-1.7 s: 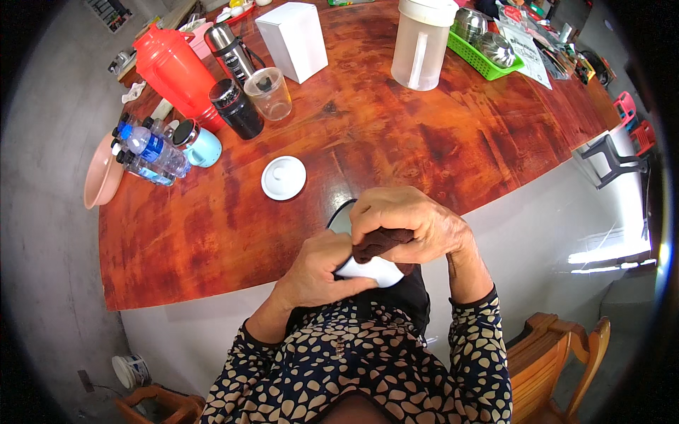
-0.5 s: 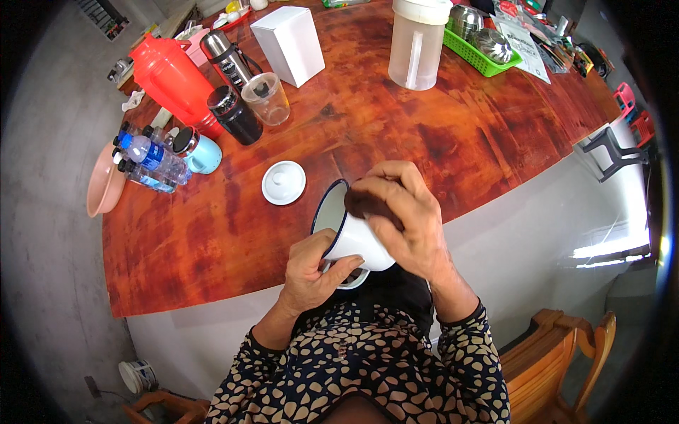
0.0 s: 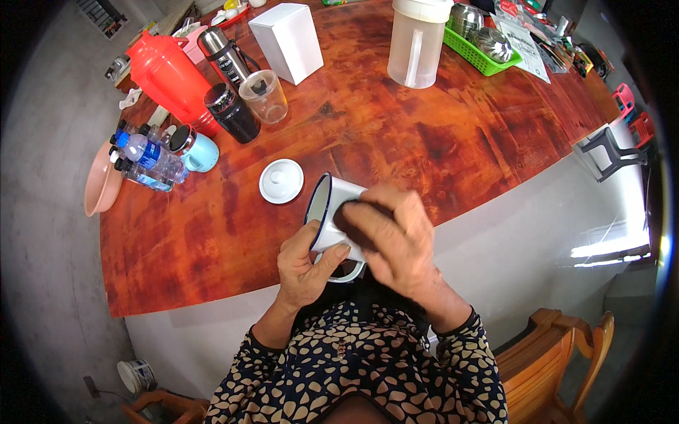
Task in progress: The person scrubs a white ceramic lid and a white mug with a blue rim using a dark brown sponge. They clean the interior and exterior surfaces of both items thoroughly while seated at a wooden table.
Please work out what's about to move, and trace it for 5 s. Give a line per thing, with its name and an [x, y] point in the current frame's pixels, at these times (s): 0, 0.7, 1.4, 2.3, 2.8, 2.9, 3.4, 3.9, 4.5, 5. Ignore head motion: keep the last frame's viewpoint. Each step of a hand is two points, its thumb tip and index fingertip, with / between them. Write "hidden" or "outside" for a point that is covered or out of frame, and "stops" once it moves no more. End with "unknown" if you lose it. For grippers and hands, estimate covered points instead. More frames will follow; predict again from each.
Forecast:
white enamel mug with blue rim: [339, 220] [329, 210] [342, 211] [347, 222] [348, 209] [344, 214] [352, 221] [339, 200] [344, 210] [333, 216]
dark brown cleaning cloth: [359, 219] [368, 224] [362, 204] [369, 208] [352, 234] [353, 216] [384, 215] [380, 230] [379, 239] [369, 236]
left hand: [344, 245]/[336, 234] [317, 227]/[315, 212] [360, 282]/[340, 213] [371, 281]/[359, 233] [368, 280]/[354, 227] [368, 281]/[354, 229] [373, 284]/[360, 229] [360, 255]/[334, 207] [354, 238]/[342, 220] [352, 242]/[346, 230]
right hand: [362, 235]/[355, 207] [362, 236]/[360, 209] [368, 217]/[364, 188] [349, 178]/[344, 159] [361, 251]/[340, 236] [369, 233]/[341, 213] [380, 192]/[359, 172] [388, 247]/[371, 232] [371, 227]/[376, 214] [364, 239]/[365, 216]

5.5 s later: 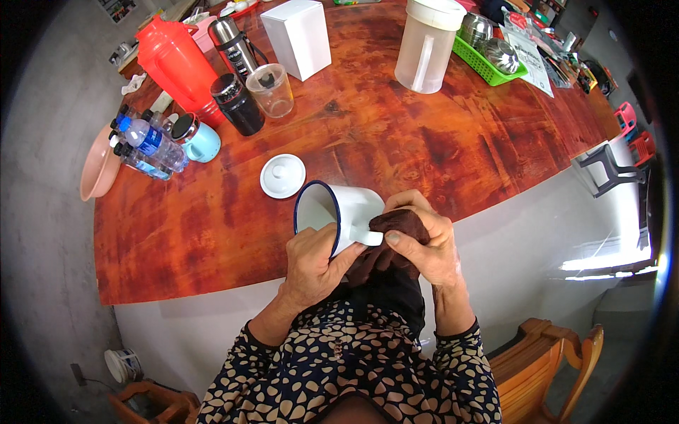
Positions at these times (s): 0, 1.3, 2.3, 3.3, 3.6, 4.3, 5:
white enamel mug with blue rim: [339, 216] [337, 215] [335, 206] [339, 195] [324, 175] [305, 118] [301, 117]
dark brown cleaning cloth: [393, 233] [371, 224] [365, 213] [385, 201] [366, 223] [374, 218] [373, 222]
left hand: [361, 245]/[356, 235] [359, 238]/[354, 226] [359, 233]/[347, 232] [311, 193]/[330, 182] [336, 194]/[337, 185] [321, 140]/[317, 133] [305, 156]/[281, 132]
right hand: [383, 242]/[380, 223] [364, 232]/[370, 203] [351, 236]/[347, 198] [392, 208]/[394, 179] [380, 215]/[378, 197] [384, 202]/[382, 188] [383, 205]/[383, 190]

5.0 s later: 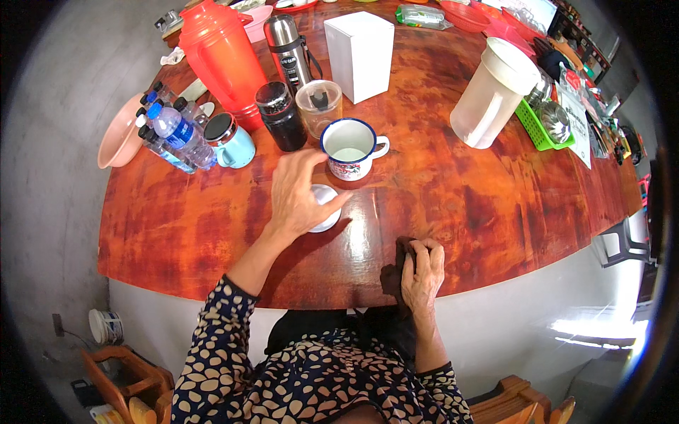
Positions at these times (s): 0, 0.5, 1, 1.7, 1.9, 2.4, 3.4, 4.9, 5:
round white lid with knob: [323, 208] [325, 210] [369, 263] [377, 297] [373, 292] [367, 288] [363, 257] [374, 269] [373, 269]
dark brown cleaning cloth: [396, 271] [398, 270] [403, 272] [403, 283] [390, 286] [405, 274] [371, 279] [386, 295] [374, 290]
left hand: [345, 193]/[325, 162] [344, 218]/[309, 188] [373, 274]/[356, 225] [383, 313]/[386, 279] [383, 311]/[386, 275] [360, 293]/[371, 248] [339, 250]/[367, 230] [348, 267]/[368, 263] [348, 268]/[368, 266]
right hand: [410, 257]/[414, 243] [413, 252]/[416, 241] [406, 256]/[405, 243] [408, 286]/[411, 274] [392, 297]/[395, 288] [398, 283]/[406, 272] [368, 291]/[370, 278] [376, 289]/[385, 282] [371, 291]/[376, 285]

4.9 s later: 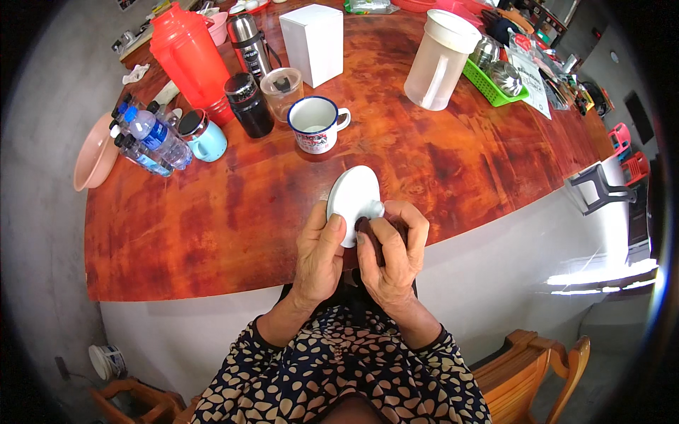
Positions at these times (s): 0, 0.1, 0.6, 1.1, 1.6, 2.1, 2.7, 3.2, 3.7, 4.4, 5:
round white lid with knob: [353, 205] [353, 207] [342, 244] [352, 234] [350, 233] [338, 197] [332, 199] [339, 227] [332, 204] [325, 215] [325, 215]
dark brown cleaning cloth: [370, 235] [358, 231] [367, 225] [372, 220] [385, 231] [340, 246] [337, 244] [338, 192] [362, 231] [326, 251] [311, 247]
left hand: [330, 213]/[348, 209] [330, 216]/[349, 213] [352, 244]/[352, 231] [357, 254]/[356, 231] [339, 253]/[342, 236] [296, 204]/[330, 187] [290, 207]/[326, 188] [323, 226]/[341, 209] [299, 205]/[324, 186] [296, 203]/[331, 192] [301, 209]/[339, 201]
right hand: [361, 234]/[366, 220] [356, 236]/[359, 223] [361, 236]/[351, 218] [374, 228]/[371, 210] [388, 214]/[381, 198] [335, 254]/[329, 232] [343, 260]/[331, 240] [349, 201]/[347, 183] [370, 203]/[361, 193] [324, 261]/[331, 240] [331, 255]/[324, 236]

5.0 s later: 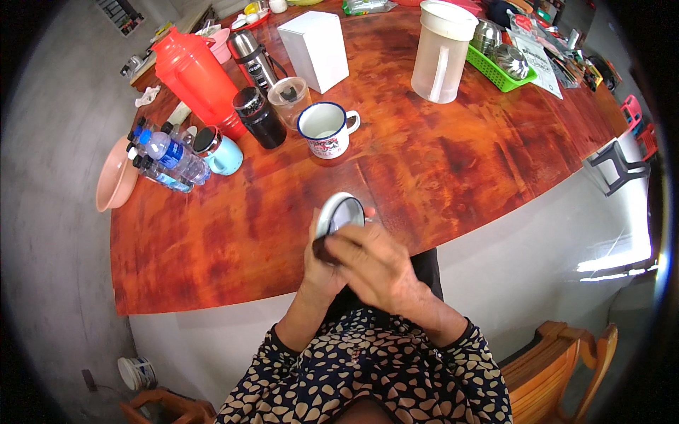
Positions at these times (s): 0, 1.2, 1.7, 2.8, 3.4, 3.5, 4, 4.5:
round white lid with knob: [341, 218] [336, 228] [329, 225] [337, 219] [336, 231] [334, 233] [341, 231] [352, 231]
dark brown cleaning cloth: [326, 250] [351, 210] [325, 231] [347, 254] [362, 259] [363, 259] [341, 256] [346, 255]
left hand: [316, 214]/[353, 203] [313, 217]/[344, 201] [315, 223]/[343, 207] [308, 217]/[348, 210] [308, 223]/[329, 202] [304, 226]/[325, 203] [313, 219]/[350, 204] [310, 220]/[358, 212]
right hand: [346, 257]/[336, 239] [358, 241]/[353, 219] [335, 249]/[327, 232] [335, 264]/[343, 234] [342, 252]/[349, 225] [342, 242]/[346, 219] [347, 272]/[341, 253] [362, 273]/[352, 261]

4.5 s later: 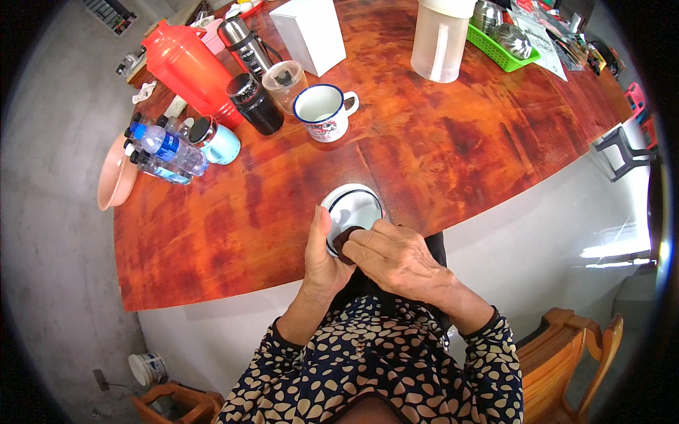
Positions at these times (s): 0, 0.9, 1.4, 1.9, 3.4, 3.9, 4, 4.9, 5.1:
round white lid with knob: [352, 216] [354, 229] [352, 225] [341, 207] [337, 208] [342, 209] [343, 207] [350, 203] [342, 203]
dark brown cleaning cloth: [347, 242] [375, 196] [371, 199] [361, 234] [329, 220] [341, 227] [342, 233] [355, 251] [356, 244]
left hand: [308, 206]/[359, 196] [318, 209]/[358, 195] [329, 213]/[351, 190] [326, 206]/[338, 179] [280, 209]/[340, 190] [306, 207]/[340, 186] [311, 210]/[339, 185] [322, 217]/[341, 187] [326, 227]/[341, 188]
right hand: [364, 261]/[353, 247] [375, 214]/[374, 195] [367, 202]/[377, 186] [351, 240]/[353, 232] [351, 238]/[337, 215] [352, 240]/[342, 217] [350, 243]/[338, 221] [352, 242]/[340, 226] [355, 222]/[345, 203]

